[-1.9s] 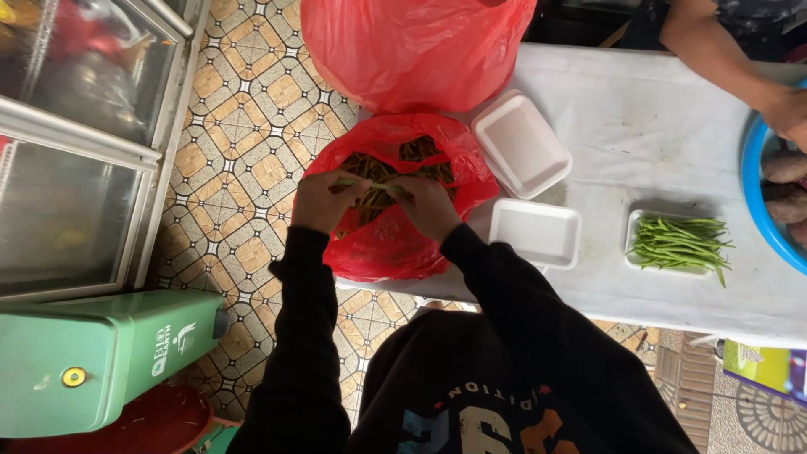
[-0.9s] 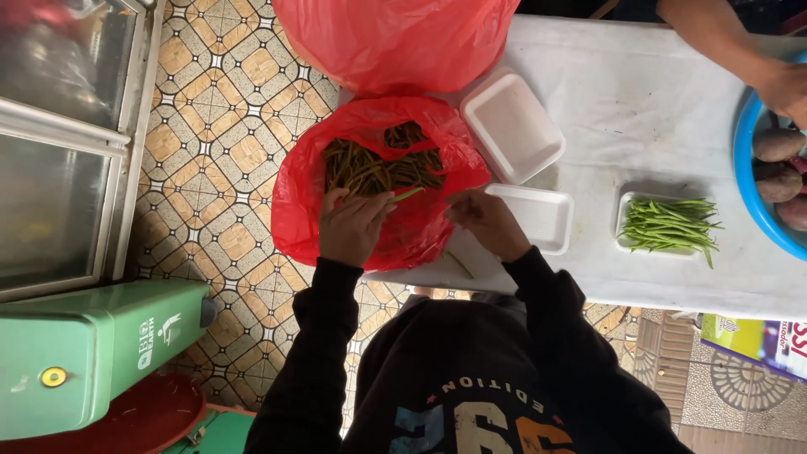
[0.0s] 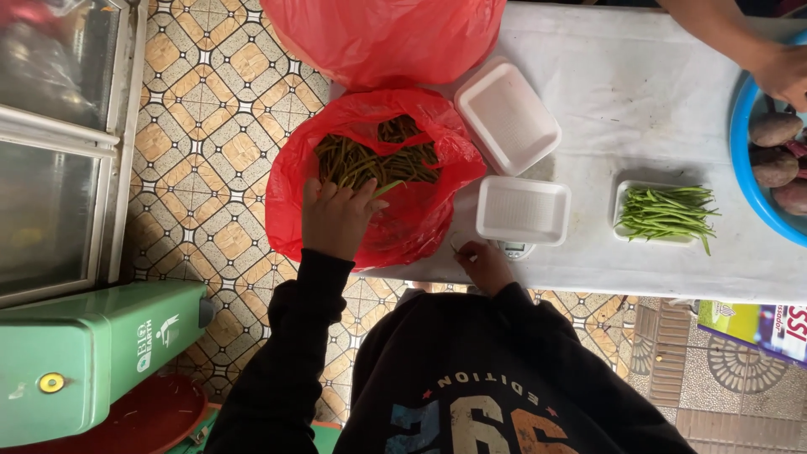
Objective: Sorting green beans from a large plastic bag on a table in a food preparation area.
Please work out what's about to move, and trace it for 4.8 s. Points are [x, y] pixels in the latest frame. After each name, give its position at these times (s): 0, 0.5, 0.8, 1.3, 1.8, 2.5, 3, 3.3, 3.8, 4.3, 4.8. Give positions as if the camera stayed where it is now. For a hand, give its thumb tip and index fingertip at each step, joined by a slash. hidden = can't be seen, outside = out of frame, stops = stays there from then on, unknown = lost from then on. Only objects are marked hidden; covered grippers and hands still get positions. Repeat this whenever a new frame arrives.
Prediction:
bunch of green beans: [382, 190] [401, 223] [418, 222] [418, 236] [376, 236] [382, 245] [361, 232] [384, 218] [400, 241] [374, 250] [380, 249]
single curved green bean: [458, 250] [468, 235] [464, 235] [432, 244] hidden hidden hidden hidden hidden hidden hidden
left hand: [383, 197]/[372, 181] [410, 259]/[408, 210] [420, 243]/[421, 224] [426, 240]/[424, 229] [380, 231]/[379, 223] [392, 246]/[391, 244] [367, 232]/[372, 226] [382, 212]/[392, 212] [399, 229]/[409, 232] [375, 243]/[380, 241] [384, 241]/[387, 238]
right hand: [457, 254]/[460, 253] [471, 241]/[461, 242] [468, 239]/[456, 242] [437, 240]/[435, 234] [407, 216]/[402, 208] [411, 165]/[405, 150] [423, 177]/[423, 169] [424, 184]/[421, 178] [389, 216]/[393, 213] [414, 156]/[416, 138] [422, 153]/[399, 143]

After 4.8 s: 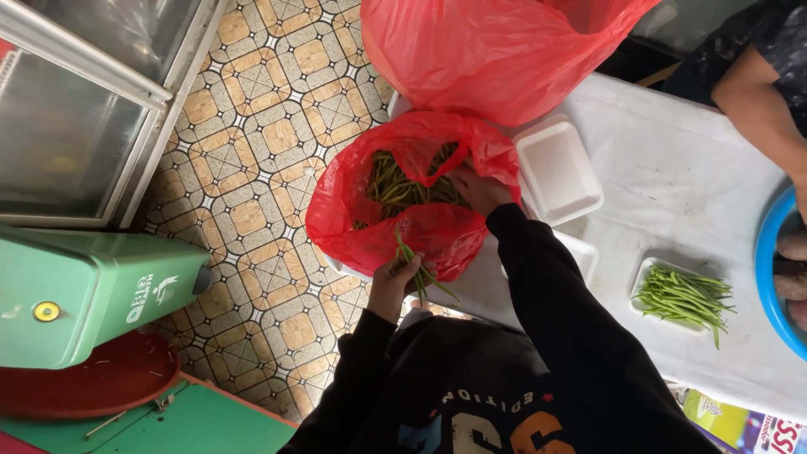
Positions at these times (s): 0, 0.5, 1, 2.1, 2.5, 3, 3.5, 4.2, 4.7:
bunch of green beans: [412, 264] [410, 248] [440, 263] [417, 276] [420, 280] [426, 273] [423, 254] [422, 256] [418, 261]
left hand: [419, 257]/[421, 256] [414, 234]/[422, 236] [452, 251]/[454, 255] [424, 268]/[426, 266] [427, 272]/[427, 269] [435, 264]/[437, 261] [423, 243]/[429, 244] [420, 252]/[430, 253] [420, 257]/[431, 259]
right hand: [465, 184]/[446, 169] [475, 199]/[469, 197] [463, 214]/[460, 214] [462, 176]/[472, 166] [469, 170]/[477, 159] [482, 180]/[483, 171] [447, 227]/[453, 198] [424, 229]/[429, 207] [419, 219]/[423, 206]

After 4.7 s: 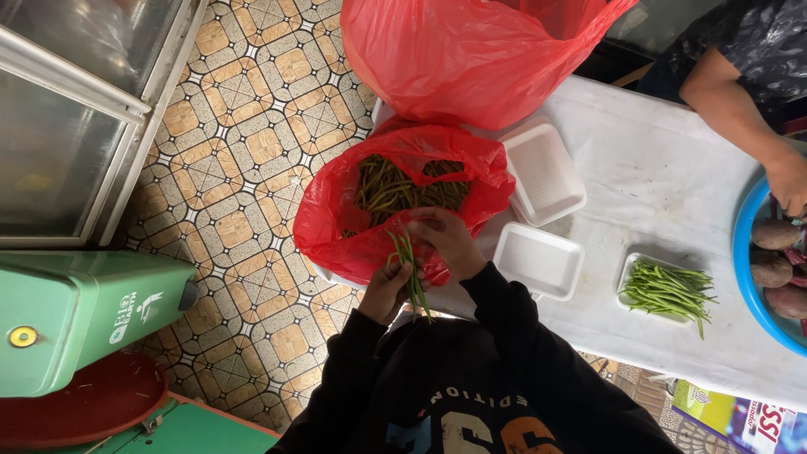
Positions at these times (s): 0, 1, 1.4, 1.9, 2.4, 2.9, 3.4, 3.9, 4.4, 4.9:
bunch of green beans: [409, 265] [405, 259] [421, 259] [423, 273] [415, 273] [412, 261] [436, 274] [435, 285] [417, 274] [434, 248]
left hand: [410, 261]/[422, 262] [407, 250]/[418, 252] [423, 247]/[437, 253] [426, 264]/[433, 268] [418, 265]/[425, 266] [419, 258]/[425, 256] [442, 267]/[443, 267] [440, 277]/[442, 270] [423, 266]/[424, 261] [448, 247]/[456, 243]
right hand: [408, 223]/[410, 211] [515, 187]/[522, 178] [470, 231]/[476, 205] [440, 228]/[447, 228] [457, 192]/[460, 189] [496, 238]/[502, 232] [463, 212]/[468, 219] [467, 187]/[476, 189] [514, 244]/[511, 235] [516, 258]/[507, 251]

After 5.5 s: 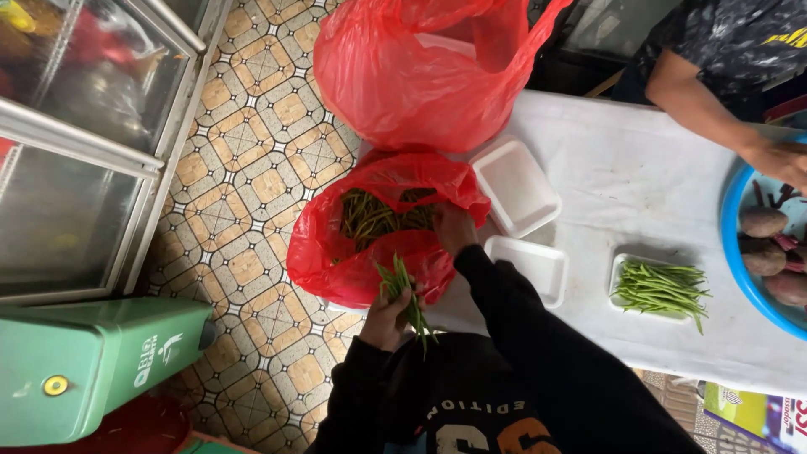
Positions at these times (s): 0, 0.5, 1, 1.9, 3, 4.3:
bunch of green beans: [405, 294] [396, 284] [407, 266] [396, 273] [385, 273] [420, 286]
left hand: [410, 290]/[413, 280] [402, 278]/[405, 270] [415, 260]/[419, 251] [397, 262]/[407, 260] [387, 263]/[391, 259] [427, 271]/[432, 268]
right hand: [432, 216]/[433, 212] [444, 198]/[446, 192] [475, 225]/[480, 210] [410, 272]/[417, 265] [454, 233]/[459, 220] [421, 264]/[430, 260]

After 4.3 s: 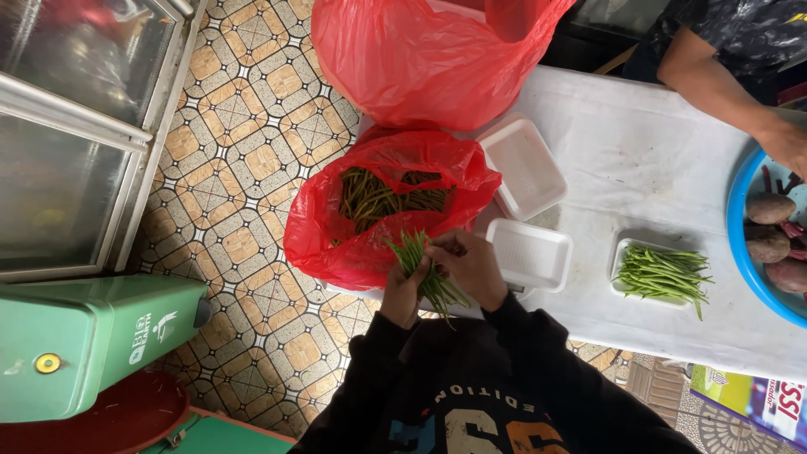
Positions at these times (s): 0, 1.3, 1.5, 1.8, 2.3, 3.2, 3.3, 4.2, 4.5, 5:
bunch of green beans: [422, 271] [404, 282] [404, 275] [402, 272] [404, 283] [401, 273] [399, 268] [368, 254] [379, 258] [439, 294]
left hand: [430, 255]/[435, 252] [405, 269]/[409, 260] [408, 265]/[411, 256] [405, 262]/[407, 253] [411, 276]/[414, 265] [410, 267]/[412, 255] [405, 261]/[407, 247] [379, 249]/[379, 237] [395, 254]/[403, 256] [460, 291]/[464, 280]
right hand: [425, 249]/[434, 244] [448, 185]/[448, 178] [450, 179]/[448, 169] [428, 167]/[428, 157] [477, 188]/[484, 183] [520, 223]/[521, 217] [514, 230]/[516, 222] [477, 284]/[480, 277] [484, 293]/[486, 285] [458, 273]/[457, 270]

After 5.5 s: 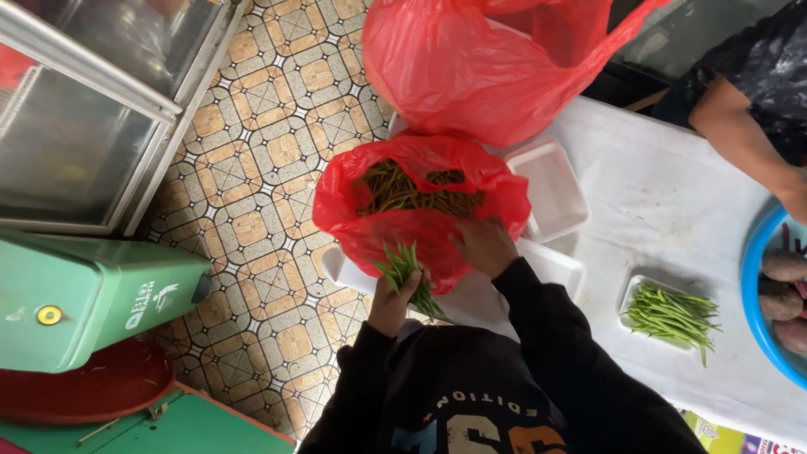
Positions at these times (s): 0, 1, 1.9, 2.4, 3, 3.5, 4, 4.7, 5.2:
bunch of green beans: [407, 277] [411, 288] [402, 276] [392, 271] [396, 261] [404, 268] [393, 272] [411, 258] [389, 276]
left hand: [420, 273]/[424, 270] [412, 299]/[415, 288] [410, 279]/[409, 282] [409, 275]/[409, 274] [408, 253]/[408, 248] [409, 255]/[408, 249] [393, 257]/[395, 253] [416, 243]/[420, 238] [398, 264]/[395, 257]
right hand: [450, 234]/[458, 233] [447, 220]/[448, 223] [403, 213]/[406, 209] [426, 214]/[425, 210] [456, 213]/[459, 210] [415, 259]/[417, 252] [428, 225]/[423, 210] [432, 253]/[442, 250] [419, 217]/[417, 210]

